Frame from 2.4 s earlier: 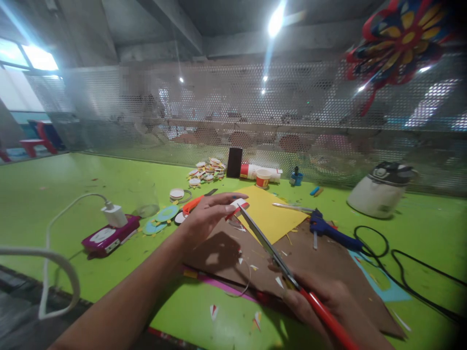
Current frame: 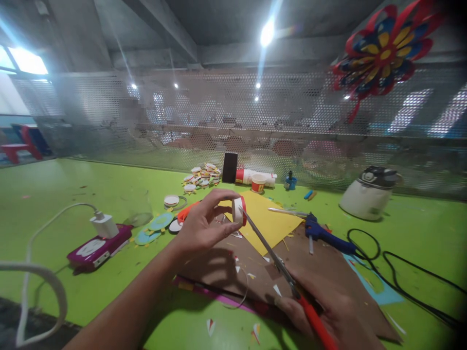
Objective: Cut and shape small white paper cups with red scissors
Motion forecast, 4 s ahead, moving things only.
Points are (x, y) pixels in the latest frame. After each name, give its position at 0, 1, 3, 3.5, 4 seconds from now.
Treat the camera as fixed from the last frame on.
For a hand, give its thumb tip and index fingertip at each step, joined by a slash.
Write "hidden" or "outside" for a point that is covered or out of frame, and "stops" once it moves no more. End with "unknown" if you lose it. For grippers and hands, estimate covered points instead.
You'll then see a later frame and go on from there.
small white and red paper cup: (239, 211) (234, 209) (231, 217) (231, 214) (230, 212)
left hand: (241, 226)/(242, 200) (235, 220)/(238, 196) (225, 211)/(240, 221) (229, 210)/(239, 217) (229, 205)/(234, 220)
right hand: (279, 298)/(271, 272) (283, 282)/(268, 275) unknown

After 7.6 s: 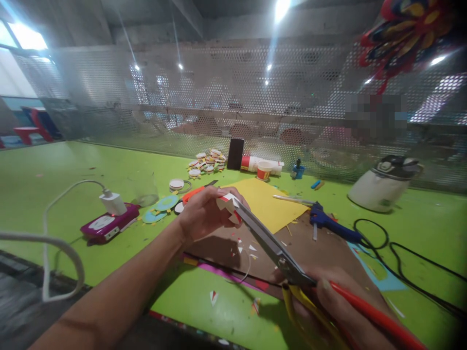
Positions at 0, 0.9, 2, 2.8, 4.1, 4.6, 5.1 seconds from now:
small white and red paper cup: (230, 207) (231, 208) (231, 206) (230, 203) (243, 199) (239, 189) (242, 190)
large red-handled scissors: hidden (293, 271) (296, 264) (295, 269) (308, 255) (298, 265) (306, 266)
left hand: (225, 193)/(238, 205) (227, 192)/(239, 205) (228, 192)/(235, 201) (224, 186)/(237, 192) (232, 197)/(249, 189) (239, 201)/(246, 174) (247, 206)/(249, 174)

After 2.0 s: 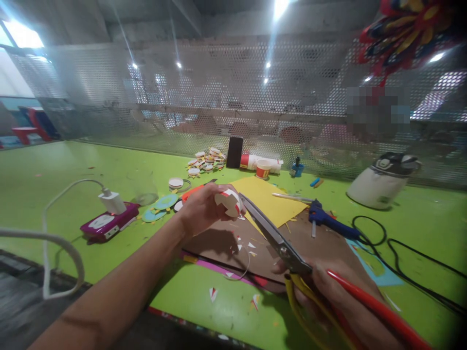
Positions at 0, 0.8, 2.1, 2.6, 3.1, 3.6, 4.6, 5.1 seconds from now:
small white and red paper cup: (229, 203) (228, 200) (241, 197) (236, 186) (240, 187) (240, 182) (243, 188) (246, 190)
large red-handled scissors: (293, 260) (293, 265) (305, 251) (296, 261) (303, 262) (289, 258) (295, 257) (297, 258)
left hand: (227, 189)/(233, 199) (222, 183)/(236, 189) (230, 195)/(247, 186) (237, 198)/(244, 172) (245, 203)/(247, 172) (243, 197)/(241, 169) (242, 202)/(249, 178) (247, 206)/(252, 179)
right hand: (303, 261)/(275, 280) (315, 268)/(288, 289) (323, 265)/(280, 267) (300, 290)/(274, 260) (286, 278)/(284, 254) (278, 274)/(278, 248) (290, 267)/(289, 247) (293, 270)/(288, 242)

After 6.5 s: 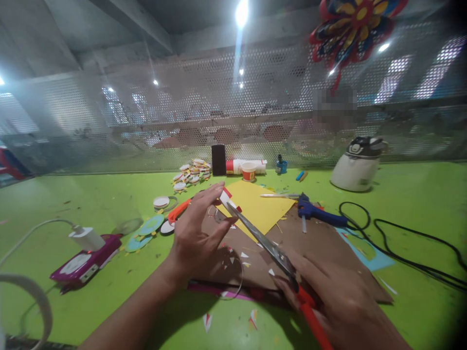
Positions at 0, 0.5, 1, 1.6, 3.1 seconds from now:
large red-handled scissors: (287, 266) (287, 266) (287, 266) (287, 266) (300, 261)
right hand: (290, 280)/(278, 263) (287, 278)/(280, 271) (286, 280)/(284, 285) (285, 279)/(291, 290) (307, 273)/(286, 260)

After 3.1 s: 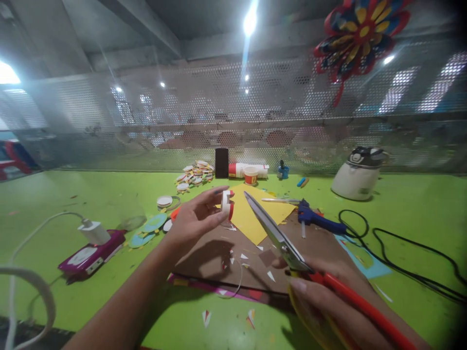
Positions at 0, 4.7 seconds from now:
small white and red paper cup: (227, 204) (225, 213)
left hand: (227, 213)/(231, 190) (218, 215)/(235, 201)

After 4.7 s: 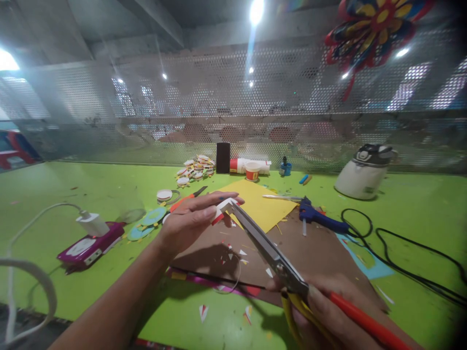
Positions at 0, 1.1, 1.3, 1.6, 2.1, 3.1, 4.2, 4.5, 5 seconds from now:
small white and red paper cup: (224, 209) (224, 212) (226, 211) (227, 208) (227, 204) stops
left hand: (217, 211)/(236, 197) (219, 212)/(238, 200) (222, 213)/(237, 199) (222, 211)/(235, 194) (223, 213)/(229, 191) (234, 216)/(233, 187) (237, 217)/(233, 194) (236, 218)/(233, 194) (233, 217)/(232, 192)

